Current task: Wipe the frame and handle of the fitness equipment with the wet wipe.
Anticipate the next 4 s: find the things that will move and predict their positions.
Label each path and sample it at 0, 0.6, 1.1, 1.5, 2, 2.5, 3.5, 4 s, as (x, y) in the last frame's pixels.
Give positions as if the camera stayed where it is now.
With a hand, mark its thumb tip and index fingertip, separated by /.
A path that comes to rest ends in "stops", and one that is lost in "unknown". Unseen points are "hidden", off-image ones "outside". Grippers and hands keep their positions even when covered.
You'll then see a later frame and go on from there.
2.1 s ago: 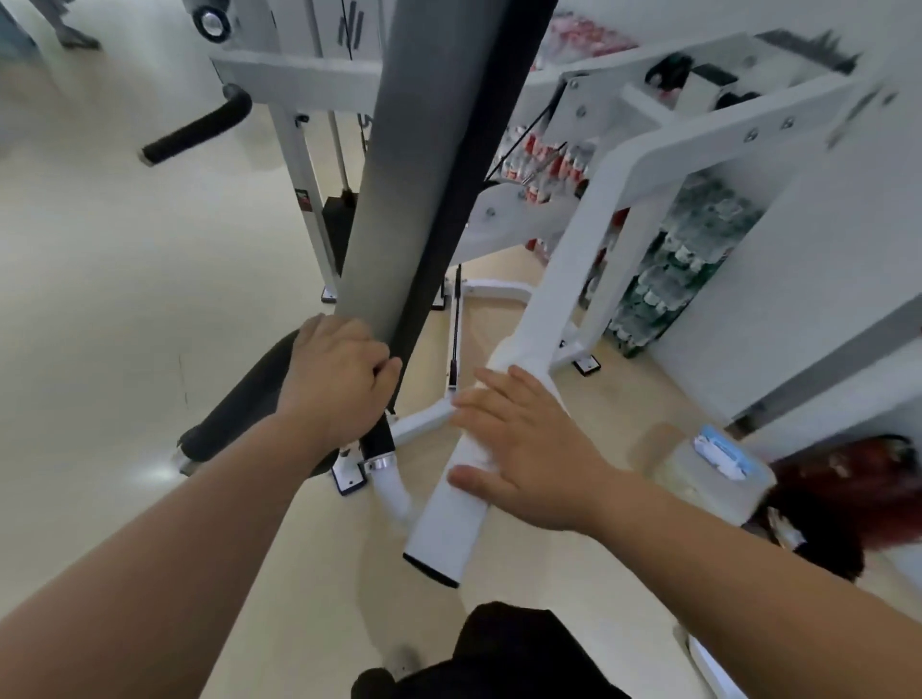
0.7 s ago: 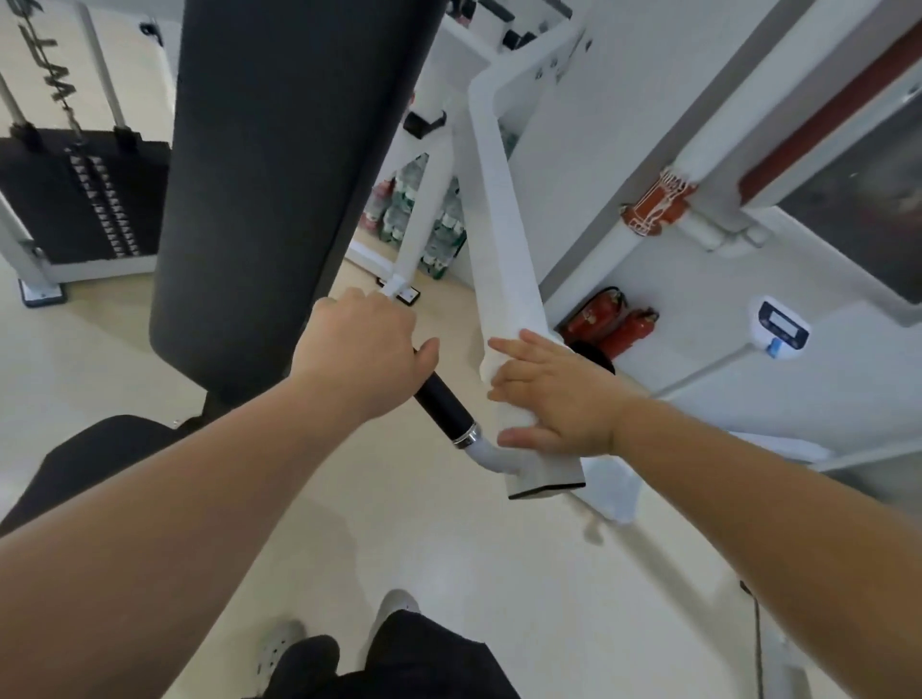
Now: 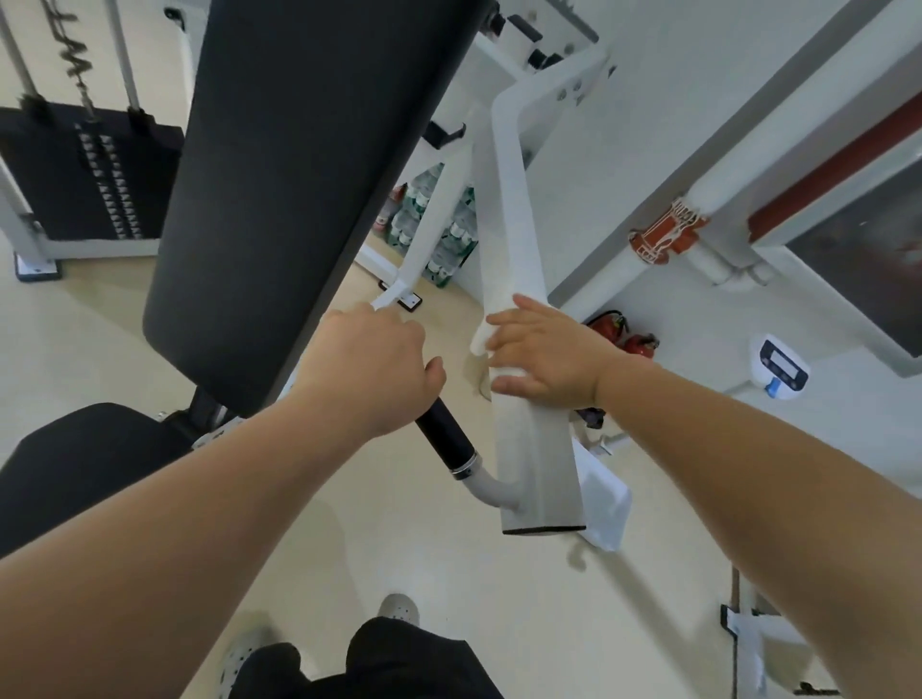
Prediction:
white wet wipe: (483, 340) (495, 255) (494, 246) (568, 365) (448, 457) (443, 368) (338, 354) (359, 355)
left hand: (439, 347)/(397, 352) (520, 321)/(503, 346) (460, 317)/(437, 335) (412, 336)/(374, 362) (384, 342)/(362, 362) (322, 373)/(333, 386) (260, 324)/(301, 386) (243, 315)/(290, 364)
right hand: (489, 383)/(496, 368) (506, 265)/(501, 281) (502, 272)/(476, 253) (521, 409)/(514, 358) (434, 466)/(474, 413) (383, 413)/(401, 354) (302, 360)/(378, 324) (226, 394)/(317, 347)

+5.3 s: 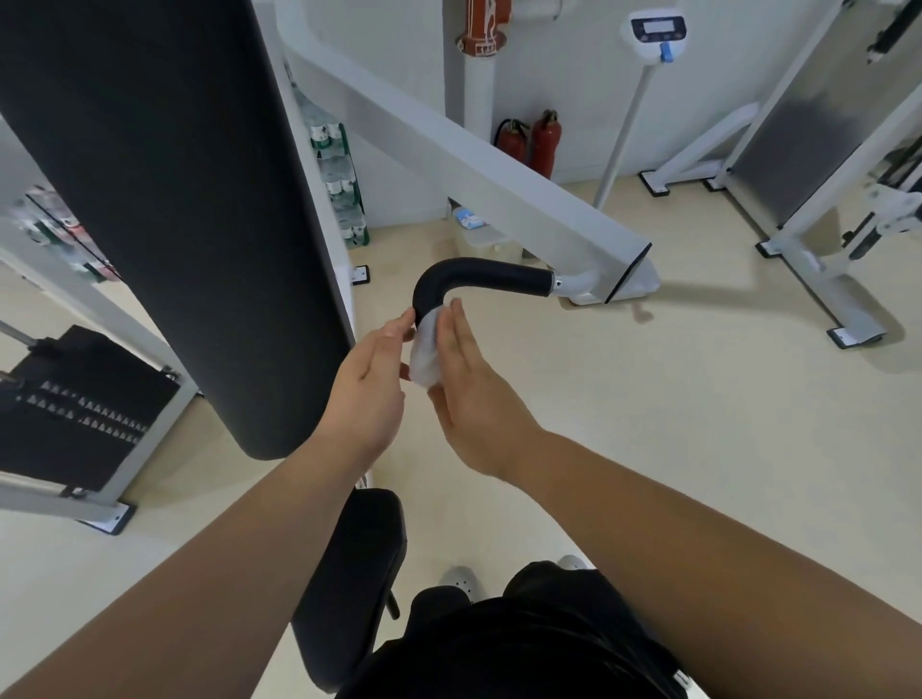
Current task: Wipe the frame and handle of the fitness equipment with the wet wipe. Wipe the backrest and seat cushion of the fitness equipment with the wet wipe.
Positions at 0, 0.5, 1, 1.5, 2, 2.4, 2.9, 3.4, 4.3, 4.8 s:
white wet wipe: (426, 350) (483, 315) (531, 285) (545, 302) (519, 285) (523, 261) (459, 276) (332, 228) outside (132, 72)
left hand: (387, 322)/(414, 306) (401, 278)/(390, 247) (499, 277)/(475, 248) (497, 278)/(478, 258) (483, 264)/(472, 245) (453, 259)/(443, 238) (439, 277)/(426, 252) (281, 270)/(275, 239) (56, 110)/(7, 19) (42, 125)/(4, 24)
right hand: (431, 384)/(446, 305) (406, 333)/(400, 262) (534, 307)/(554, 258) (542, 338)/(573, 265) (508, 320)/(525, 250) (453, 317)/(436, 251) (478, 285)/(454, 256) (347, 205)/(320, 204) outside (125, 140)/(81, 40)

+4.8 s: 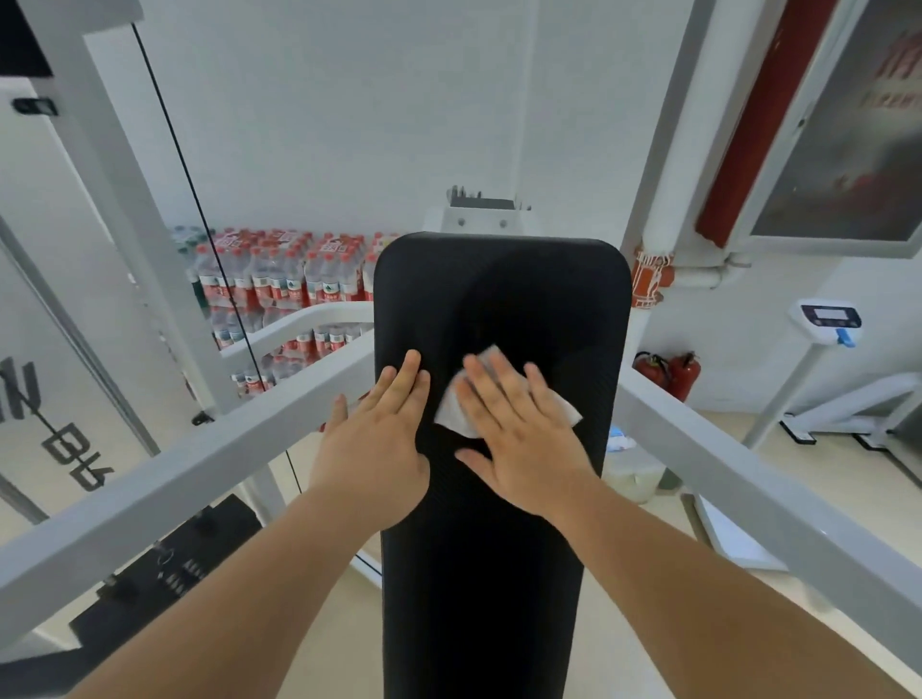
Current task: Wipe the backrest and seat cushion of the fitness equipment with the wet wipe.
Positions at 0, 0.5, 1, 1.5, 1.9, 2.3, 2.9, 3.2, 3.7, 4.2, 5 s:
white wet wipe: (497, 396) (465, 333) (467, 265) (533, 263) (424, 425) (545, 363) (571, 404) (489, 502) (418, 514) (408, 562) (502, 625)
left hand: (421, 442)/(427, 363) (411, 450)/(409, 379) (407, 499)/(403, 426) (397, 529)/(402, 454) (420, 611)/(407, 533) (417, 621)/(412, 541) (430, 625)/(414, 543) (431, 625)/(411, 557) (428, 663)/(405, 597) outside/(404, 665) outside/(406, 676)
right hand: (464, 446)/(470, 372) (429, 382)/(427, 307) (410, 304)/(427, 222) (509, 290)/(531, 216) (403, 471)/(386, 408) (488, 397)/(535, 326) (511, 416)/(583, 366) (457, 543)/(457, 482) (386, 554)/(377, 499) (367, 600)/(372, 542) (473, 645)/(479, 605)

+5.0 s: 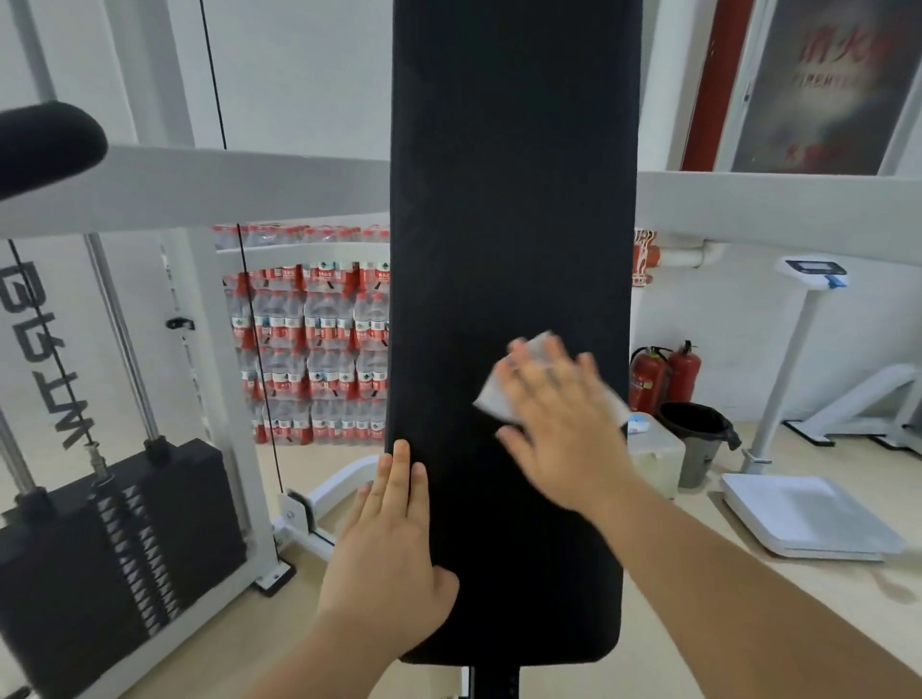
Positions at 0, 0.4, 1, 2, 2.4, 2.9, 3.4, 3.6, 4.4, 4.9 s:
white wet wipe: (540, 383) (465, 393) (468, 410) (538, 569) (513, 514) (526, 475) (520, 601) (545, 520) outside outside
left hand: (446, 544)/(420, 446) (437, 591)/(413, 497) (431, 661)/(403, 568) outside/(398, 627) outside/(406, 636) outside/(403, 636) outside outside outside outside
right hand: (503, 427)/(509, 356) (417, 438)/(431, 364) (420, 462)/(432, 386) (515, 616)/(491, 552) (470, 569)/(481, 487) (472, 508)/(500, 434) (503, 649)/(474, 586) (515, 553)/(509, 491) outside outside

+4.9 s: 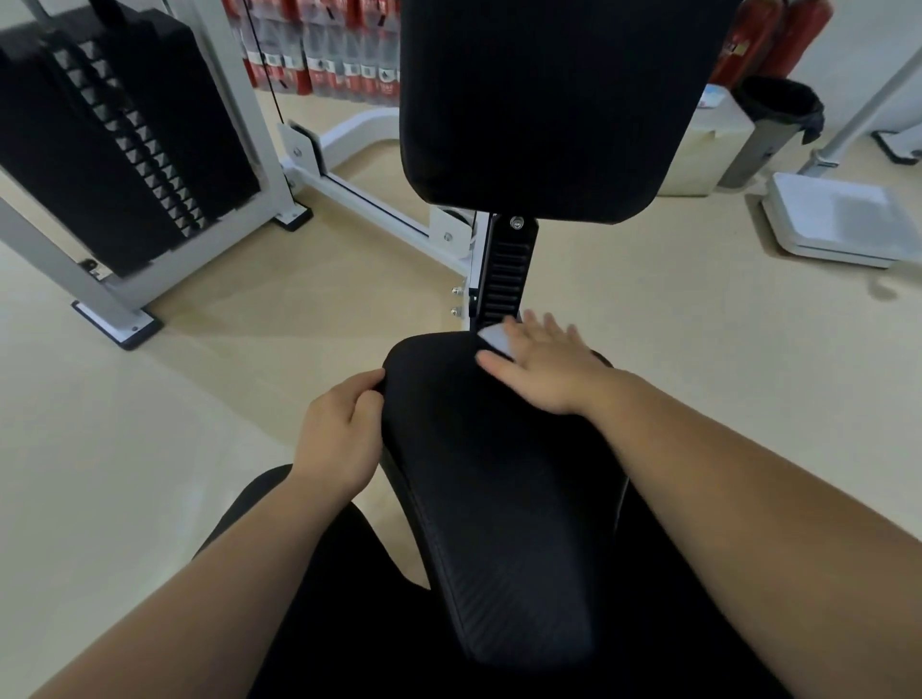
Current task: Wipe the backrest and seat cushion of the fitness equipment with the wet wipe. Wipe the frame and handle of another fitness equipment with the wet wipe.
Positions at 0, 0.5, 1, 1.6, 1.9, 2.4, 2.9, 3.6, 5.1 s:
white wet wipe: (498, 339) (536, 351) (495, 425) (502, 470) (476, 521) (516, 421) (444, 349) (420, 437) hidden
left hand: (365, 396)/(401, 374) (373, 392)/(384, 365) (359, 402)/(380, 425) (379, 392)/(380, 372) (384, 393)/(384, 375) (383, 390)/(384, 373) (354, 383)/(387, 375) (282, 371)/(351, 418) unknown
right hand: (480, 357)/(507, 317) (531, 367)/(535, 329) (500, 493)/(468, 412) (519, 538)/(471, 463) (486, 615)/(435, 517) (494, 484)/(476, 398) (401, 380)/(408, 331) (438, 429)/(409, 416) unknown

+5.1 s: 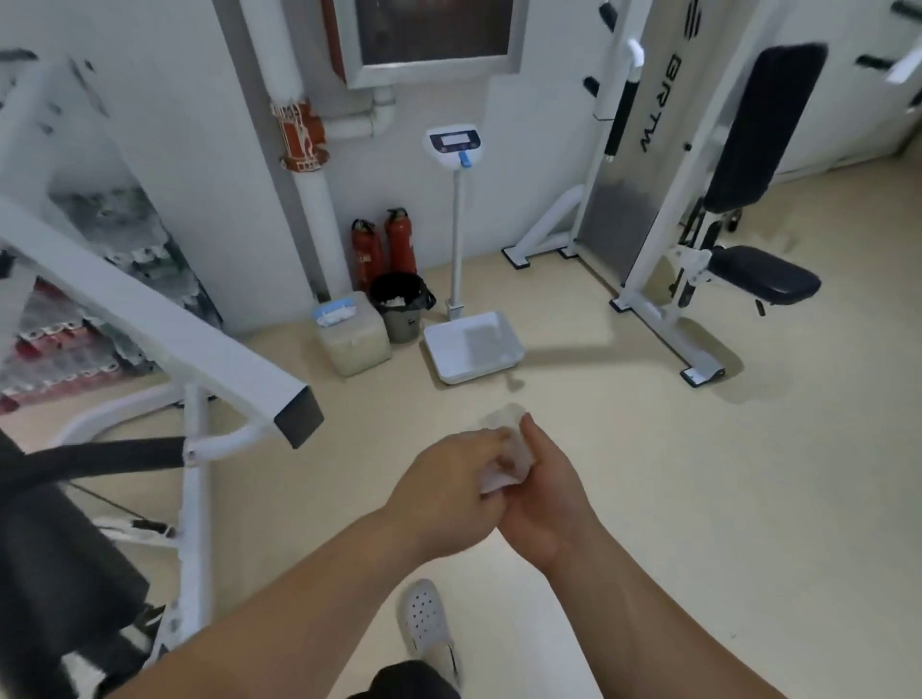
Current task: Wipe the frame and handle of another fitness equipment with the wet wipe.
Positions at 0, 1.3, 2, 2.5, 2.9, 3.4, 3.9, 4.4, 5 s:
white wet wipe: (507, 447) (244, 149) (7, 87) (17, 66) (25, 65) (54, 88) (96, 151) (80, 219) (20, 243)
left hand: (505, 488)/(518, 469) (220, 182)/(208, 182) (6, 115)/outside (5, 80)/outside (4, 82)/outside (5, 94)/outside (91, 170)/(80, 176) (89, 265)/(35, 251) (59, 294)/(2, 267)
right hand: (520, 423)/(481, 437) (250, 145)/(230, 137) (11, 96)/outside (23, 71)/(8, 81) (42, 84)/(16, 80) (51, 74)/(42, 79) (100, 152)/(91, 151) (80, 216)/(82, 216) (37, 253)/(6, 240)

